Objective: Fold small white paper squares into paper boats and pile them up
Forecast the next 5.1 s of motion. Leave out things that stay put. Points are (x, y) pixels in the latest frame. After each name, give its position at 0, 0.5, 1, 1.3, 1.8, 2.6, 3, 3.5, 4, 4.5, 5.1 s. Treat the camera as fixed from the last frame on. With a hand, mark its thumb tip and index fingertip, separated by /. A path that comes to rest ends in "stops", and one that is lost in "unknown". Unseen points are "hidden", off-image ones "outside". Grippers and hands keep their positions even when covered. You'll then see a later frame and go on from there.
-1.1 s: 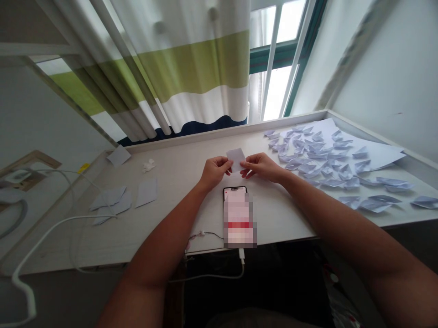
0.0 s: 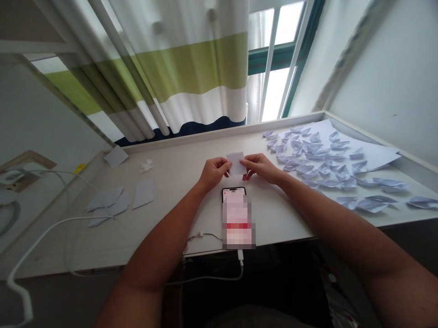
left hand: (237, 162)/(232, 169) (234, 161)/(232, 159) (235, 164)/(234, 163) (234, 164)/(234, 162) (235, 162)/(234, 164) (235, 164)/(233, 162) (237, 164)/(235, 164) (236, 158)/(235, 164) (238, 162)/(232, 171) (237, 159)/(231, 171) (239, 165)/(237, 170)
right hand: (239, 160)/(242, 170) (238, 162)/(237, 159) (237, 163)/(235, 161) (235, 162)/(237, 165) (243, 150)/(240, 161) (239, 162)/(238, 163) (236, 165)/(236, 168) (236, 158)/(240, 162) (235, 164)/(237, 170) (236, 161)/(238, 173) (236, 159)/(238, 170)

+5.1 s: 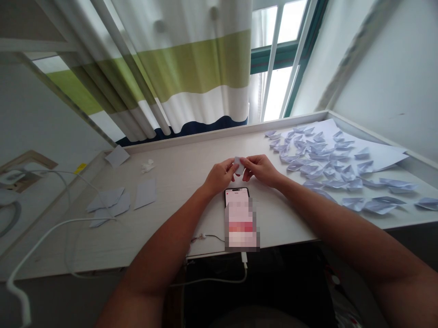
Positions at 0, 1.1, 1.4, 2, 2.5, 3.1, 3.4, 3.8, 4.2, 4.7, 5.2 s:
folded white paper: (239, 167) (238, 161) (236, 159) (239, 166) (233, 157) (236, 163) (236, 164) (240, 166) (237, 164) (238, 165) (242, 167)
left hand: (242, 165)/(240, 170) (240, 159)/(236, 169) (239, 159)/(236, 167) (241, 162)/(237, 169) (235, 155)/(234, 163) (238, 163)/(235, 163) (240, 166)/(237, 158) (243, 164)/(237, 162) (240, 160)/(233, 161) (242, 165)/(235, 165) (244, 168)/(237, 166)
right hand: (239, 159)/(240, 171) (238, 159)/(246, 173) (236, 161)/(244, 174) (239, 156)/(241, 168) (234, 166)/(237, 165) (236, 161)/(240, 164) (236, 162)/(241, 163) (237, 161)/(242, 159) (237, 160)/(237, 163) stops

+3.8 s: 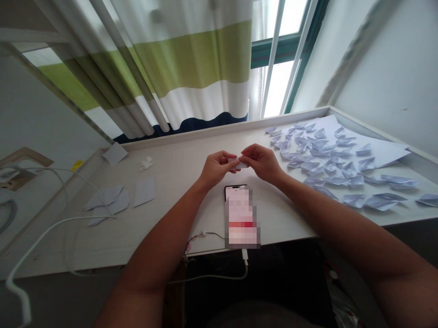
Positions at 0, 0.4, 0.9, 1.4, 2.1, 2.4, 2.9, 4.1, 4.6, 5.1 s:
folded white paper: (240, 163) (237, 161) (239, 162) (242, 164) (242, 161) (241, 162) (237, 158) (244, 157) stops
right hand: (237, 158)/(242, 156) (238, 157)/(238, 160) (238, 159)/(239, 161) (239, 157)/(240, 160) (237, 162)/(240, 161) (237, 160)/(241, 163) (237, 161)/(236, 159) (237, 160)/(242, 155) (236, 161)/(240, 158) (238, 157)/(243, 166)

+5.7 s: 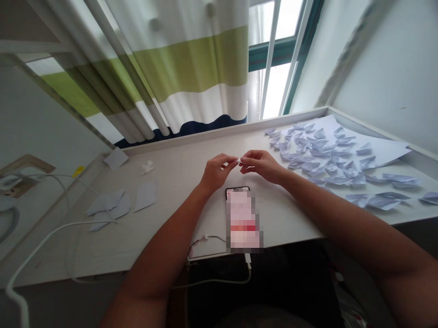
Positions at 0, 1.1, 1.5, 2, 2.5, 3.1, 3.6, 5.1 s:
folded white paper: (239, 162) (236, 167) (235, 168) (233, 168) (234, 169) (234, 171) (240, 168) (239, 168)
left hand: (238, 163)/(239, 161) (240, 161)/(233, 163) (241, 164)/(234, 161) (239, 162)/(232, 161) (237, 164)/(235, 162) (239, 164)/(236, 162) (243, 167)/(242, 161) (247, 168)/(237, 172)
right hand: (240, 158)/(242, 162) (236, 164)/(242, 165) (236, 165)/(241, 165) (236, 172)/(233, 166) (237, 172)/(235, 169) (236, 176)/(232, 171) (237, 164)/(240, 165) (238, 161)/(239, 161)

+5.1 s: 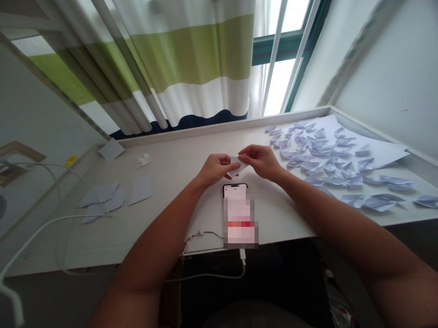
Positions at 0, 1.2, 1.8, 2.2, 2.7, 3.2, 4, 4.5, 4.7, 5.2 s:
folded white paper: (237, 164) (238, 155) (236, 157) (236, 159) (236, 156) (238, 164) (232, 151) (235, 156) stops
left hand: (245, 165)/(235, 168) (233, 156)/(233, 158) (237, 158)/(233, 158) (234, 156)/(235, 155) (238, 158)/(236, 153) (243, 162)/(238, 164) (235, 154)/(234, 155) (239, 155)/(231, 155) stops
right hand: (236, 157)/(238, 157) (241, 146)/(238, 151) (236, 158)/(240, 158) (239, 155)/(238, 155) (239, 156)/(239, 152) (236, 159)/(240, 163) (236, 156)/(238, 158) (236, 159)/(243, 156) (237, 155)/(241, 153) (238, 154)/(239, 152)

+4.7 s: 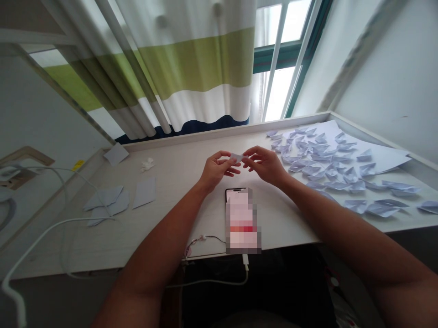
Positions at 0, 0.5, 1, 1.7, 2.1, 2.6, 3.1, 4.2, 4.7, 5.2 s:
left hand: (241, 158)/(232, 158) (241, 159)/(235, 159) (237, 157)/(232, 154) (236, 155)/(234, 158) (237, 154)/(234, 157) (242, 159)/(238, 160) (241, 160)/(237, 159) (239, 160)/(237, 155) (238, 163)/(241, 164) (240, 167)/(243, 158)
right hand: (239, 160)/(243, 158) (240, 159)/(241, 157) (241, 156)/(243, 159) (242, 155)/(244, 156) (242, 155)/(243, 156) (240, 160)/(242, 155) (243, 153)/(246, 160) (245, 153)/(247, 158) (244, 154)/(247, 152) (241, 161)/(244, 161)

